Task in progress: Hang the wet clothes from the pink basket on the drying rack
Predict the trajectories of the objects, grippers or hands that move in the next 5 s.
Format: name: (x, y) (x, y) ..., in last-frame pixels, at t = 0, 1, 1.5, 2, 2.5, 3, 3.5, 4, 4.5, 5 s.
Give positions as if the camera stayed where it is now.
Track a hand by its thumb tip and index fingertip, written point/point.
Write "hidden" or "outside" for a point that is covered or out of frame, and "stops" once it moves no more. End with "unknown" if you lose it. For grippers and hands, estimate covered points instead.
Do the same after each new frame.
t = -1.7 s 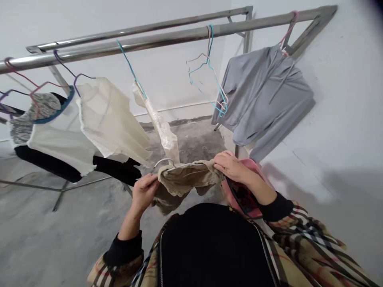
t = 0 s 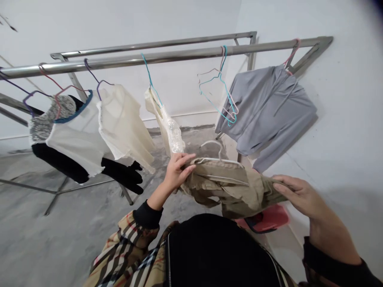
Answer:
khaki shirt: (230, 187) (191, 122) (191, 113) stops
white hanger: (218, 157) (188, 74) stops
red patterned top: hidden hidden (246, 196) (246, 196) (249, 189) (251, 183) (256, 176) (244, 173) (234, 175) (215, 170)
cream lace top: (168, 126) (163, 137) (174, 125) stops
left hand: (193, 164)/(193, 154) (144, 133)/(145, 121) (182, 172)/(178, 161) (217, 198)/(218, 193) (211, 209)/(208, 208) (226, 203)/(220, 203) unknown
right hand: (274, 183)/(267, 186) (202, 100)/(199, 101) (217, 181)/(216, 172) (255, 213)/(254, 212) unknown

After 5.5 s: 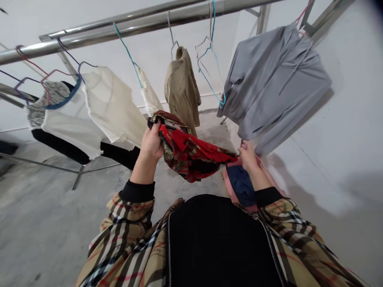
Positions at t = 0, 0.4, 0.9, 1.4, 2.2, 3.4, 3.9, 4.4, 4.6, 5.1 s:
red patterned top: (190, 151) (187, 144) (205, 142) (203, 142) (193, 152) (203, 177) (204, 161) (202, 164) (202, 166) (199, 163)
left hand: (158, 116)/(162, 120) (182, 113)/(184, 116) (170, 112)/(172, 116) (183, 112)/(186, 117) (187, 121)/(188, 127) (206, 157)/(205, 150) (199, 145)/(199, 146) (175, 140)/(175, 140) (177, 140)/(177, 140) (181, 143)/(181, 144)
right hand: (237, 146)/(238, 141) (198, 160)/(196, 155) (236, 126)/(232, 126) (229, 132)/(227, 130) (203, 170)/(206, 172) unknown

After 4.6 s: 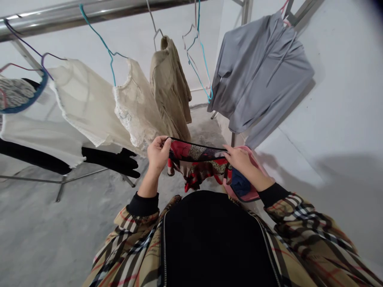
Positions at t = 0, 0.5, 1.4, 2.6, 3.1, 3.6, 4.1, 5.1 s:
red patterned top: (197, 163) (194, 160) (196, 164) (163, 182) (171, 169) (179, 170) (182, 174) (187, 170)
pale pink hanger: (196, 41) (196, 41) (196, 41) (190, 84) (202, 161) (196, 157) (210, 138) (191, 148)
left hand: (169, 139)/(170, 139) (174, 142)/(174, 143) (164, 150)/(167, 149) (152, 159)/(151, 165) (159, 149)/(162, 151) (176, 155)/(177, 152) (174, 153)/(177, 148) (153, 165)/(154, 161)
right hand: (224, 152)/(222, 147) (227, 151)/(225, 147) (229, 145)/(230, 149) (206, 106)/(205, 108) (215, 164)/(210, 170) (203, 158)/(202, 164) (207, 160)/(208, 158) (226, 152)/(226, 149)

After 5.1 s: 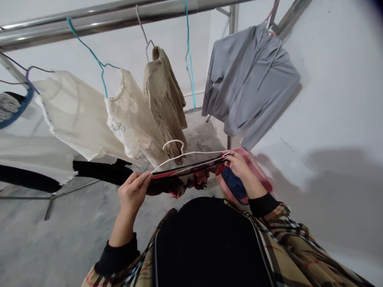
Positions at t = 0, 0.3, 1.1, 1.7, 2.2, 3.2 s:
red patterned top: (186, 179) (189, 174) (208, 177) (243, 148) (217, 97) (216, 110)
pale pink hanger: (189, 156) (189, 161) (191, 154) (244, 67) (222, 29) (216, 29)
turquoise hanger: (190, 67) (190, 67) (190, 67) (190, 67) (190, 67) (177, 51)
left hand: (150, 176)/(152, 172) (152, 177)/(154, 174) (158, 170)/(159, 165) (166, 179)/(167, 173) (161, 184)/(162, 178) (160, 187)/(162, 181)
right hand: (224, 157)/(223, 154) (227, 154)/(226, 150) (259, 159)/(250, 159) (310, 103)/(293, 104) (252, 52)/(245, 61) (193, 90)/(191, 89)

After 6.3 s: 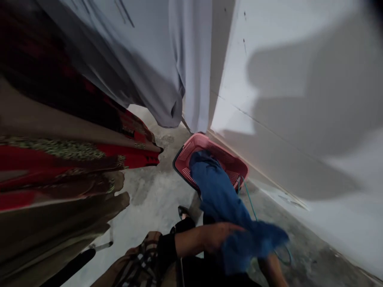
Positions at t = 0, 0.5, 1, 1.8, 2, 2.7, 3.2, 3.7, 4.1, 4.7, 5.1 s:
blue ruffled garment: hidden (188, 269) outside hidden hidden hidden hidden hidden hidden hidden hidden

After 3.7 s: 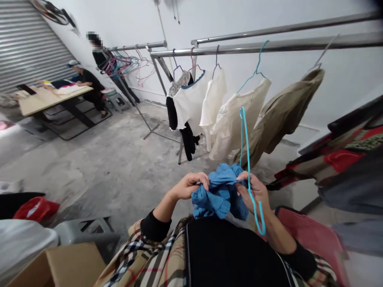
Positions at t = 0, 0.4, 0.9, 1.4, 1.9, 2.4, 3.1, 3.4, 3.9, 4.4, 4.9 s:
turquoise hanger: (248, 166) (237, 162) (236, 165) (234, 166) (233, 165) (235, 165) (235, 172) (242, 170) (224, 171) (226, 174) (234, 173)
blue ruffled garment: (219, 193) (219, 195) (222, 194) (219, 195) (221, 193) (221, 191) (211, 181) (206, 188) (214, 192) (220, 194) (223, 202)
left hand: (205, 188)/(206, 193) (203, 187)/(204, 188) (220, 190)/(218, 187) (210, 183)/(214, 179) (213, 183)/(212, 182) (202, 183)/(207, 176) (196, 155)/(199, 156) (204, 161)/(206, 160) (216, 174)/(213, 175) (215, 178)/(213, 179) (219, 191)/(212, 200)
right hand: (235, 183)/(235, 182) (229, 181)/(231, 180) (229, 182)/(230, 182) (228, 184)/(230, 185) (227, 184)/(229, 184) (230, 184)/(231, 184) (234, 188)/(236, 189) (241, 180)/(240, 183) (220, 184)/(226, 185) (230, 180)/(228, 182) (237, 185)/(234, 191)

